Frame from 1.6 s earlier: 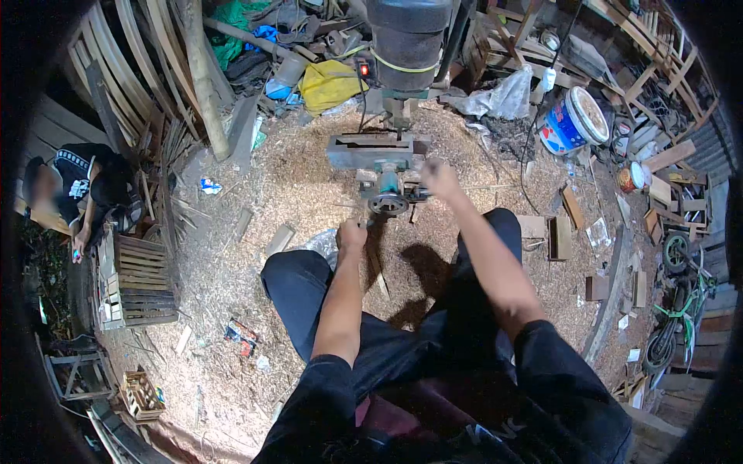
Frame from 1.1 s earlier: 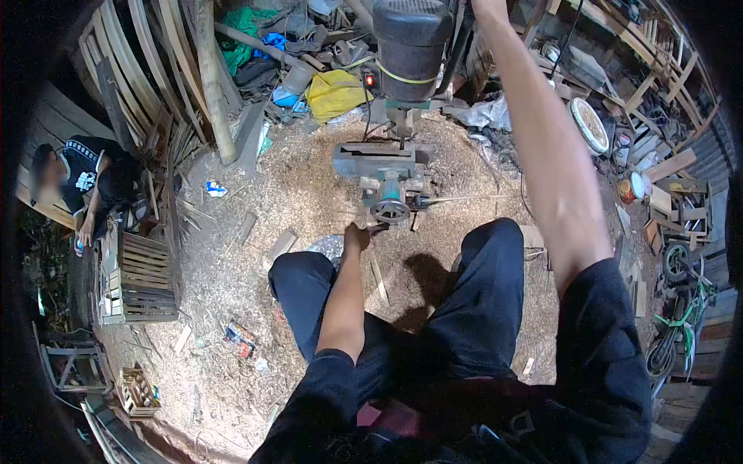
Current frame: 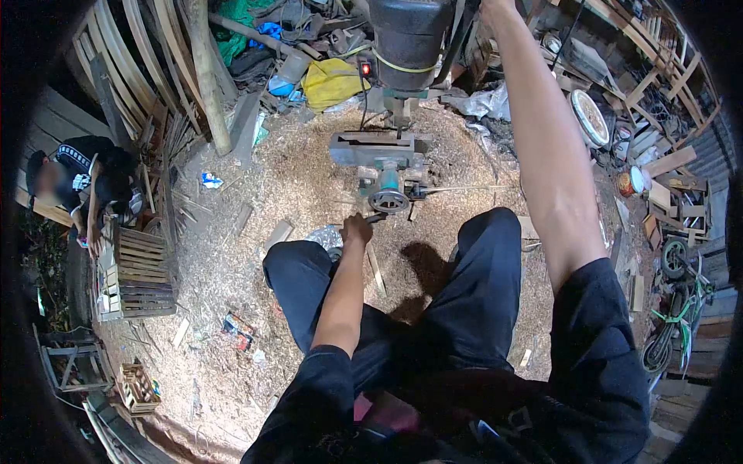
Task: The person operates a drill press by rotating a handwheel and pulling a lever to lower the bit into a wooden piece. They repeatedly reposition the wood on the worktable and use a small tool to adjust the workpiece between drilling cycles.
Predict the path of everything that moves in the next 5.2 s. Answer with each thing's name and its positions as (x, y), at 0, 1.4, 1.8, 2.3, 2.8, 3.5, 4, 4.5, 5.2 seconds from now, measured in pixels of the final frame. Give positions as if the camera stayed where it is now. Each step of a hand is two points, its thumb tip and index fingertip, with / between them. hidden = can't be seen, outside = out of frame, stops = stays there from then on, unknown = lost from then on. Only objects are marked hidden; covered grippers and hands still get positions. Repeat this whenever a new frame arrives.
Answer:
teal feed lever with black grip: (460, 37) (449, 65) (458, 103) (446, 144) (435, 156) (444, 137) (453, 34) stops
short black metal lever handle: (373, 219) (363, 220) (363, 220) (363, 220) (363, 220) (369, 220) (373, 219) (367, 219) (355, 223)
left hand: (365, 223)/(360, 218) (399, 163)/(395, 144) (390, 200)/(383, 187) (391, 196)/(386, 190) (390, 195)/(387, 188) (385, 204)/(376, 187) (367, 221)/(360, 219) (355, 225)/(355, 224) (393, 209)/(385, 191)
right hand: outside (459, 76)/(459, 74) (465, 113)/(475, 129) (446, 180)/(455, 169) (427, 203)/(439, 193) (453, 179)/(454, 175) (441, 76)/(448, 66) (397, 208)/(406, 185) outside

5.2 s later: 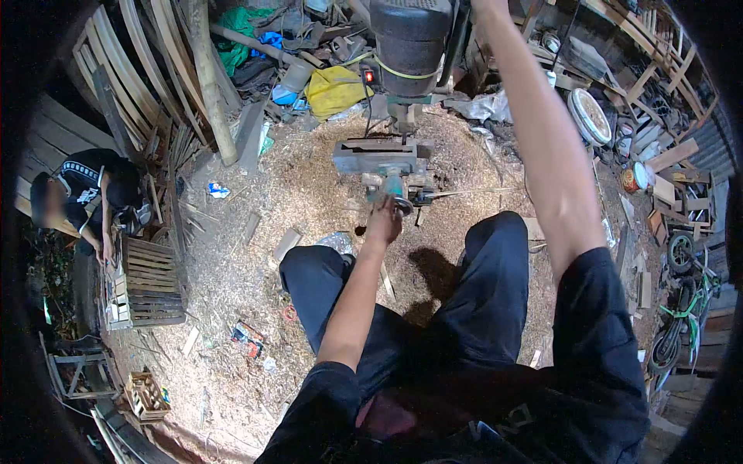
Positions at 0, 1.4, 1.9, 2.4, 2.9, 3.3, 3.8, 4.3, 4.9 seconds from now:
teal feed lever with black grip: (455, 42) (448, 89) (451, 143) (441, 158) (439, 157) (449, 139) (455, 41) hidden hidden
left hand: (400, 215)/(392, 198) (400, 215)/(395, 196) (397, 204)/(395, 197) (398, 201)/(396, 193) (397, 200)/(396, 192) (399, 215)/(392, 193) (383, 223)/(376, 208) (373, 245)/(359, 222) (363, 232)/(358, 229)
right hand: outside (445, 89)/(462, 102) (447, 188)/(455, 182) (434, 205)/(444, 202) (431, 204)/(438, 205) (450, 182)/(456, 172) (444, 110)/(442, 105) (389, 226)/(409, 194) (387, 229)/(405, 197)

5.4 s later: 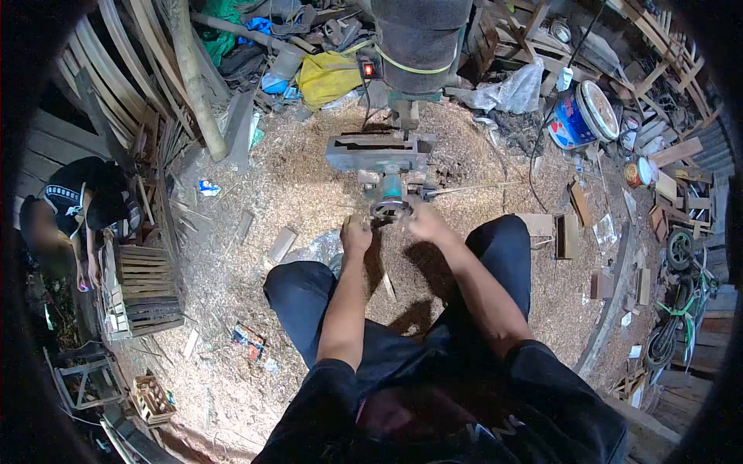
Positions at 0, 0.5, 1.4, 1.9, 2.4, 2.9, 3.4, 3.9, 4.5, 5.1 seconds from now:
teal feed lever with black grip: hidden outside (478, 53) (478, 113) (457, 160) (444, 157) (455, 158) (492, 5) (492, 5) hidden
left hand: (366, 223)/(360, 217) (429, 39)/outside (445, 57)/(415, 3) (387, 192)/(380, 180) (395, 211)/(390, 196) (394, 208)/(394, 199) (394, 215)/(386, 193) (384, 151)/(359, 109) (377, 138)/(362, 120) (361, 231)/(355, 231)
right hand: (402, 215)/(406, 197) outside (549, 81)/(513, 108) (470, 120)/(483, 122) (454, 206)/(466, 197) (435, 210)/(446, 203) (449, 212)/(461, 194) (511, 33)/(510, 21) (438, 196)/(441, 189) (390, 221)/(399, 198)

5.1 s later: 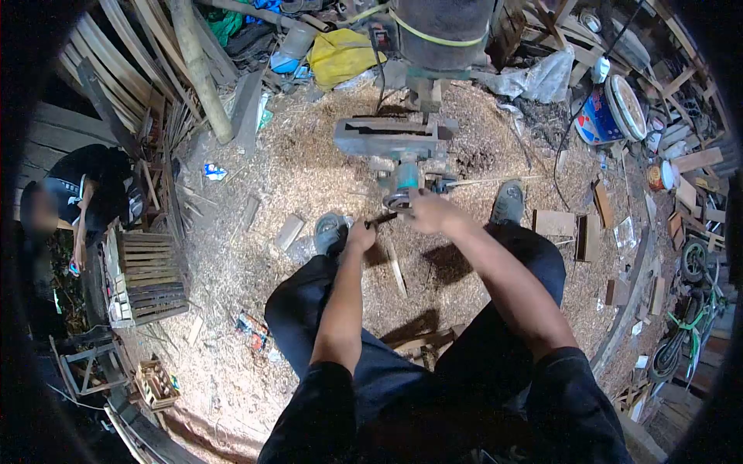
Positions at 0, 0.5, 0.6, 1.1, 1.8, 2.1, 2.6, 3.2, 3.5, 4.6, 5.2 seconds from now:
round metal handwheel: (404, 202) (403, 199) (404, 198) (402, 199) (402, 199) (402, 198) (402, 198) (406, 200) (411, 202) (426, 204) (426, 205)
short black metal lever handle: (377, 222) (376, 217) (376, 218) (375, 222) (376, 223) (375, 219) (375, 222) (387, 221) (399, 217) (437, 224) (435, 224)
grey sliding worktable with vise: (388, 144) (391, 151) (391, 153) (389, 156) (389, 155) (389, 151) (388, 154) (393, 147) (398, 143) (408, 143) (408, 143)
slotted wooden workpiece: (387, 125) (390, 136) (390, 138) (388, 141) (388, 140) (388, 136) (388, 137) (393, 131) (398, 126) (407, 126) (407, 126)
left hand: (372, 223)/(366, 222) (373, 221)/(367, 224) (373, 220)/(366, 223) (373, 222)/(366, 226) (370, 220)/(363, 225) (374, 218)/(367, 225) (375, 222)/(367, 225) (386, 224)/(375, 226) (396, 222)/(394, 222) (413, 201)/(408, 196) (413, 203)/(406, 201)
right hand: (404, 217)/(415, 191) (404, 232)/(413, 183) (400, 232)/(413, 182) (402, 237)/(412, 181) (397, 235)/(411, 183) (399, 235)/(412, 182) (402, 233)/(413, 181) (404, 237)/(417, 182) (426, 231)/(420, 185) (434, 235)/(446, 232) (435, 238)/(444, 233)

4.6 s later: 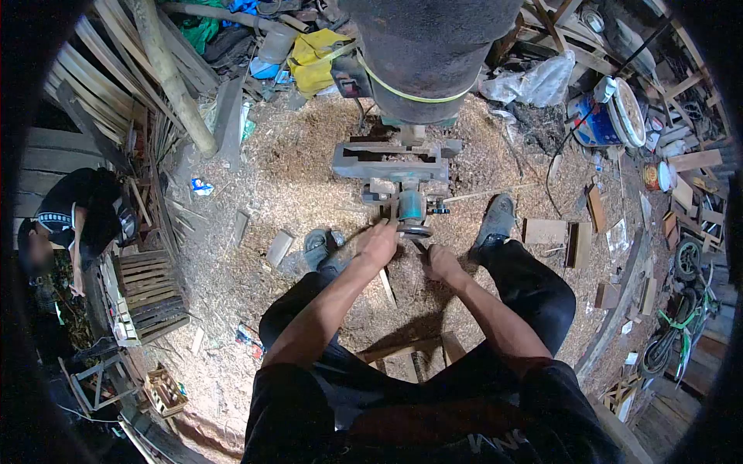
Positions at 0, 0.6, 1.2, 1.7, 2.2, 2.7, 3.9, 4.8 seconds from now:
round metal handwheel: (411, 231) (411, 231) (412, 230) (411, 230) (411, 230) (409, 231) (400, 231) (394, 230)
short black metal lever handle: (423, 248) (421, 247) (422, 248) (414, 249) (412, 249) (417, 249) (381, 246) (368, 244)
left hand: (397, 234)/(392, 227) (397, 234)/(390, 231) (395, 235)/(390, 235) (395, 235)/(392, 228) (400, 237)/(396, 220) (425, 257)/(394, 213) (385, 246)/(380, 213) (367, 242)/(358, 245)
right hand: (419, 261)/(431, 257) (421, 262)/(430, 256) (425, 259)/(431, 255) (413, 259)/(411, 258) (422, 258)/(413, 259) (446, 249)/(442, 246) (422, 235)/(421, 228) (410, 237)/(415, 233)

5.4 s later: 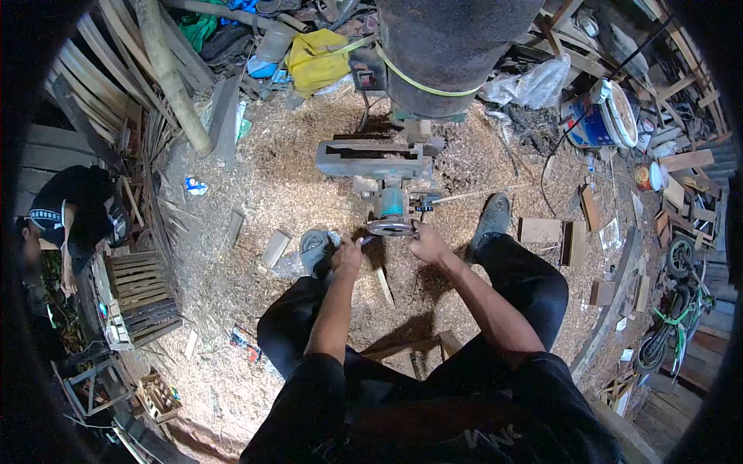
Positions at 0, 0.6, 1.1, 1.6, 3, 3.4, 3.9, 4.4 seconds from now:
round metal handwheel: (391, 227) (389, 228) (389, 227) (398, 226) (405, 230) (404, 230) (404, 232) (408, 253)
left hand: (360, 238)/(345, 240) (358, 237)/(344, 239) (360, 240)/(353, 245) (384, 230)/(374, 221) (400, 219)/(393, 223) (401, 219)/(392, 223) (402, 220)/(394, 225) (396, 211)/(379, 190)
right hand: (407, 239)/(407, 226) (404, 238)/(402, 226) (403, 236)/(408, 226) (412, 232)/(412, 223) (429, 203)/(435, 205) (434, 207)/(431, 214) (445, 206)/(430, 220) (450, 177)/(446, 180)

